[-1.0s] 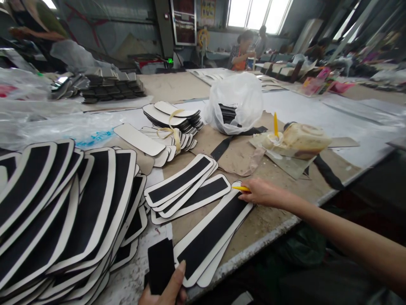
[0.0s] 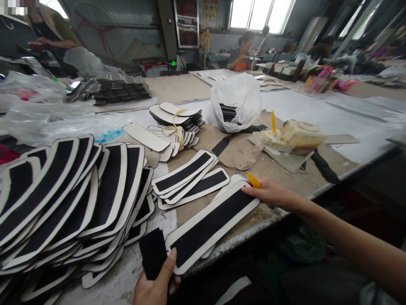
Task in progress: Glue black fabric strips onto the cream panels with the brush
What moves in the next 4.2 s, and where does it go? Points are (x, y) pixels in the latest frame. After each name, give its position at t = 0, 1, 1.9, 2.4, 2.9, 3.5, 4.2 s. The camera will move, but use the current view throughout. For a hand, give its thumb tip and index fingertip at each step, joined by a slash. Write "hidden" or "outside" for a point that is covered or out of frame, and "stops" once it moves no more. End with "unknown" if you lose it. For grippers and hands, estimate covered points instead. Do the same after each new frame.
yellow glue brush: (257, 184) (269, 205) (267, 211) (267, 216) (265, 222) (266, 226) (269, 227)
bunch of black fabric strips: (153, 252) (146, 265) (145, 264) (139, 263) (135, 262) (139, 262) (136, 264)
cream panel: (213, 226) (219, 237) (220, 234) (216, 237) (210, 242) (205, 243) (209, 241)
black fabric strip: (213, 226) (219, 237) (220, 234) (216, 237) (210, 242) (205, 243) (209, 241)
left hand: (178, 247)/(170, 251) (170, 256)/(164, 244) (164, 254)/(161, 247) (157, 252)/(154, 246) (154, 253)/(153, 246) (158, 250)/(158, 249) (160, 248)/(157, 250)
right hand: (243, 189)/(252, 195) (249, 204)/(258, 209) (247, 210)/(259, 217) (247, 215)/(262, 222) (245, 221)/(257, 228) (246, 221)/(255, 231) (252, 215)/(258, 224)

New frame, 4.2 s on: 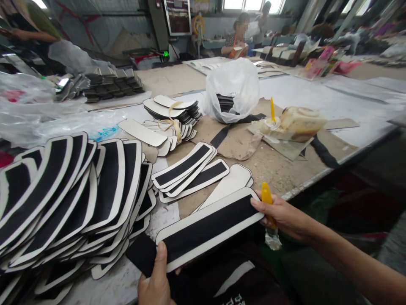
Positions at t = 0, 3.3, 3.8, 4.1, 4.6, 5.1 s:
yellow glue brush: (269, 212) (288, 107) (293, 109) (311, 117) (224, 206) (240, 190)
bunch of black fabric strips: (142, 253) hidden hidden hidden (165, 232) (164, 235)
cream panel: (211, 229) hidden hidden (23, 202) stops
black fabric strip: (211, 229) hidden hidden (23, 202) stops
right hand: (252, 201)/(259, 210) (280, 108)/(279, 110) (287, 110)/(285, 112) (310, 112)/(308, 115) (224, 200)/(222, 202) (237, 186)/(238, 189)

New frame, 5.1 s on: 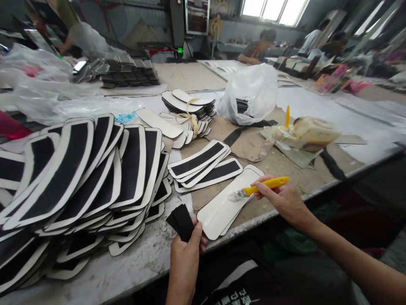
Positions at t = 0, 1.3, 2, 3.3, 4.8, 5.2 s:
yellow glue brush: (259, 187) (255, 223) (248, 212) (259, 209) (259, 232) (266, 233)
bunch of black fabric strips: (181, 222) (182, 224) (181, 226) (182, 225) (218, 242) (224, 244)
left hand: (203, 220)/(200, 221) (206, 219)/(199, 223) (204, 221)/(200, 222) (204, 222)/(201, 223) (251, 248)/(247, 263) (253, 247)/(254, 252)
right hand: (257, 183)/(255, 186) (252, 227)/(243, 217) (249, 207)/(244, 207) (250, 210)/(245, 209) (242, 248)/(239, 245) (248, 232)/(250, 240)

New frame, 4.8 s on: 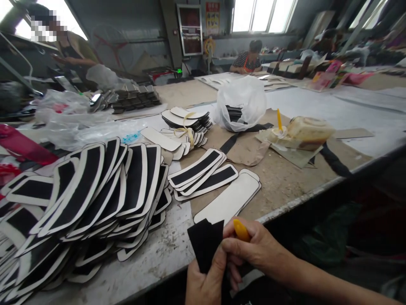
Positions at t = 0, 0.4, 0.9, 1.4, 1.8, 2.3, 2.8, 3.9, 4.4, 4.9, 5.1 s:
yellow glue brush: (241, 231) (249, 232) (277, 216) (246, 212) (210, 210) (205, 211) (205, 213) (252, 179) (251, 177) (264, 175) (269, 176)
bunch of black fabric strips: (204, 242) (213, 245) (216, 264) (183, 233) (182, 227) (183, 226) (187, 221) (186, 222) (186, 220) (185, 220) (180, 224)
black fabric strip: (218, 233) (225, 232) (266, 196) (239, 224) (220, 220) (227, 215) (230, 215) (222, 206) (223, 205) (224, 205) (223, 208)
left hand: (231, 244)/(233, 262) (237, 246)/(243, 253) (229, 258)/(236, 264) (202, 229)/(199, 232) (199, 226)/(197, 230) (198, 225)/(197, 230) (200, 221)/(200, 234) (204, 219)/(201, 240) (205, 217)/(202, 242) (205, 219)/(201, 246) (200, 222)/(196, 245)
right hand: (223, 246)/(225, 245) (231, 232)/(237, 240) (264, 204)/(264, 215) (240, 217)/(246, 212) (211, 219)/(215, 217) (208, 217)/(210, 216) (208, 219)/(209, 215) (243, 184)/(247, 182) (245, 182)/(248, 179) (255, 175)/(260, 184) (254, 175)/(263, 185)

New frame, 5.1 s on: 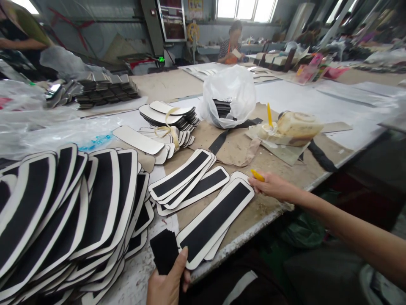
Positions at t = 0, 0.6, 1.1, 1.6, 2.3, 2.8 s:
yellow glue brush: (263, 180) (275, 197) (277, 209) (278, 211) (278, 225) (243, 197)
bunch of black fabric strips: (164, 251) (154, 272) (144, 282) (146, 287) (138, 291) outside
cream panel: (214, 222) (225, 230) (218, 245) (220, 249) (221, 251) (180, 252)
black fabric strip: (214, 222) (225, 230) (218, 241) (220, 244) (222, 245) (185, 245)
left hand: (189, 245)/(185, 273) (177, 264)/(178, 275) (175, 268)/(169, 264) (174, 271)/(171, 269) (169, 276)/(163, 267) (114, 291)/outside
right hand: (248, 179)/(257, 190) (251, 195)/(264, 198) (252, 205)/(266, 209) (254, 209)/(264, 217) (259, 208)/(268, 218) (226, 193)/(236, 206)

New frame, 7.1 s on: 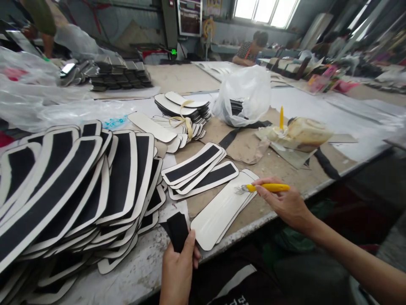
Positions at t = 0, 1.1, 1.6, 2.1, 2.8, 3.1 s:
yellow glue brush: (263, 188) (265, 200) (256, 214) (251, 214) (276, 187) (272, 198)
right hand: (258, 187)/(255, 185) (264, 204)/(252, 199) (255, 215)/(249, 216) (244, 213)/(241, 214) (273, 190)/(268, 184) (268, 202)/(261, 197)

